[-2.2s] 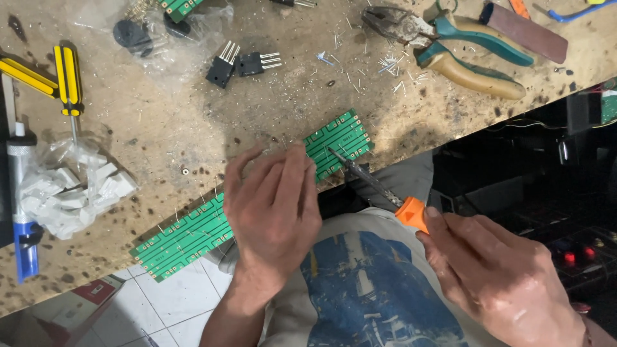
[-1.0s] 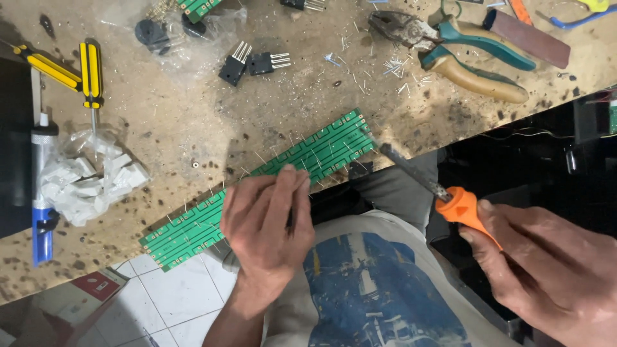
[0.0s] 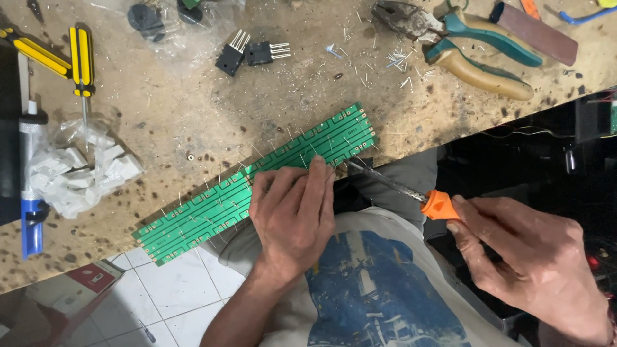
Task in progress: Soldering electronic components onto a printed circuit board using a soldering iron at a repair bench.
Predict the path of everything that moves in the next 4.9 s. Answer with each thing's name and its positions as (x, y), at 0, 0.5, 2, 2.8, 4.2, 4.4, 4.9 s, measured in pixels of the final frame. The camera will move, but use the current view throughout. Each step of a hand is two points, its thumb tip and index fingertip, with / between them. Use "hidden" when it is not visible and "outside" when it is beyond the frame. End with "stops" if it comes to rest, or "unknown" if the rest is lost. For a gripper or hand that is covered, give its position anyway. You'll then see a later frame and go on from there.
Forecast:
orange-handled soldering iron: (437, 204) (439, 202) (466, 196) (422, 183) (440, 112) (439, 110) (435, 108)
short thin solder wire: hidden hidden hidden (373, 214) (303, 143) stops
left hand: (334, 168)/(326, 159) (333, 167)/(326, 157) (311, 177)/(295, 166) (375, 229)/(359, 207) (293, 149)/(277, 133) stops
right hand: (458, 233)/(458, 208) (463, 227)/(460, 206) (495, 237)/(489, 209) (391, 221)/(397, 195) (481, 112)/(457, 94) (476, 110)/(456, 95) (467, 113)/(446, 88)

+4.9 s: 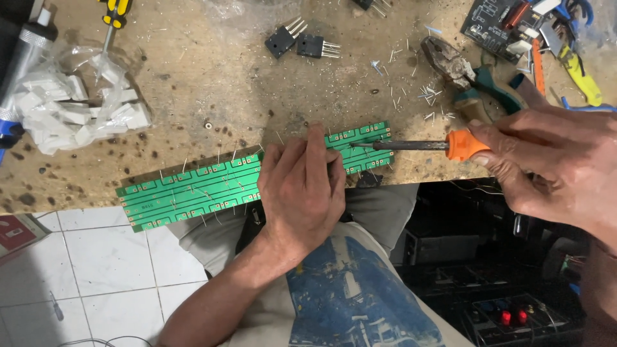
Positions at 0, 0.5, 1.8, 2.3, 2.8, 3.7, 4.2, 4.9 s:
orange-handled soldering iron: (460, 146) (461, 146) (464, 142) (454, 147) (438, 155) (437, 151) stops
short thin solder wire: (340, 147) (345, 147) (344, 146) (323, 141) (328, 138) (327, 137) (327, 137) (316, 139)
left hand: (325, 149)/(323, 128) (329, 150)/(328, 127) (327, 145)/(326, 127) (310, 144)/(305, 122) (309, 139)/(307, 117) (314, 136)/(307, 115) (309, 133)/(308, 116) (301, 140)/(292, 126)
right hand: (488, 158)/(475, 131) (491, 158)/(479, 132) (491, 152)/(483, 130) (483, 167)/(487, 145) (455, 172)/(458, 156) (458, 169)/(458, 150) (459, 164)/(458, 145) (459, 164)/(460, 150)

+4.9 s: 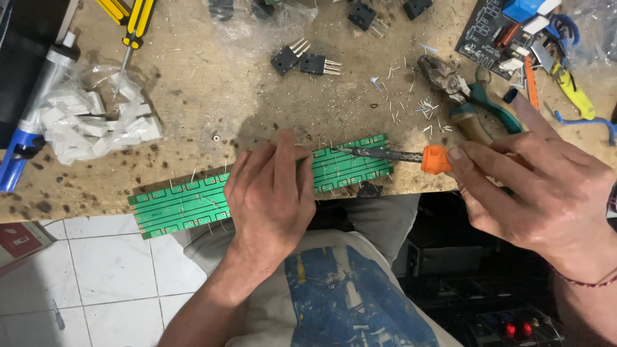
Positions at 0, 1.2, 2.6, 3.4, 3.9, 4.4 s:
short thin solder wire: (317, 150) (326, 147) (319, 148) (286, 152) (317, 151) (319, 150)
left hand: (304, 151)/(295, 138) (321, 143)/(305, 125) (309, 148)/(290, 127) (276, 151)/(254, 126) (309, 150)/(291, 127) (310, 147)/(296, 126)
right hand: (455, 174)/(455, 161) (456, 175)/(454, 156) (455, 176)/(454, 151) (460, 180)/(469, 159) (443, 187)/(449, 164) (440, 184)/(445, 163)

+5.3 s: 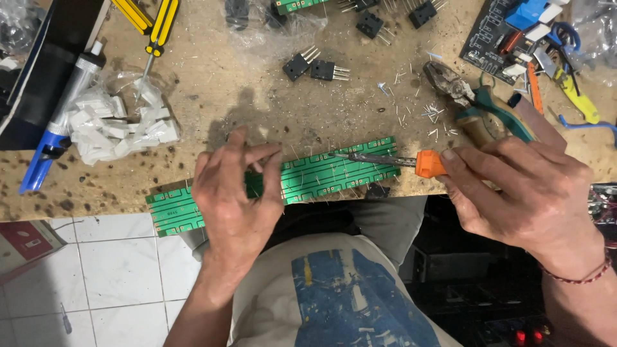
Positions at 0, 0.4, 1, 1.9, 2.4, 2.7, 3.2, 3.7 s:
left hand: (274, 150)/(252, 129) (225, 153)/(192, 134) (158, 152)/(120, 140) (103, 153)/(91, 150) (103, 153)/(89, 149) (101, 153)/(89, 151) (97, 159)/(84, 151) (95, 159)/(85, 150)
right hand: (443, 176)/(448, 162) (448, 174)/(447, 165) (452, 175)/(448, 170) (448, 177)/(451, 170) (446, 180)/(448, 170) (443, 182)/(447, 170) (454, 185)/(458, 166) (445, 178)/(448, 167)

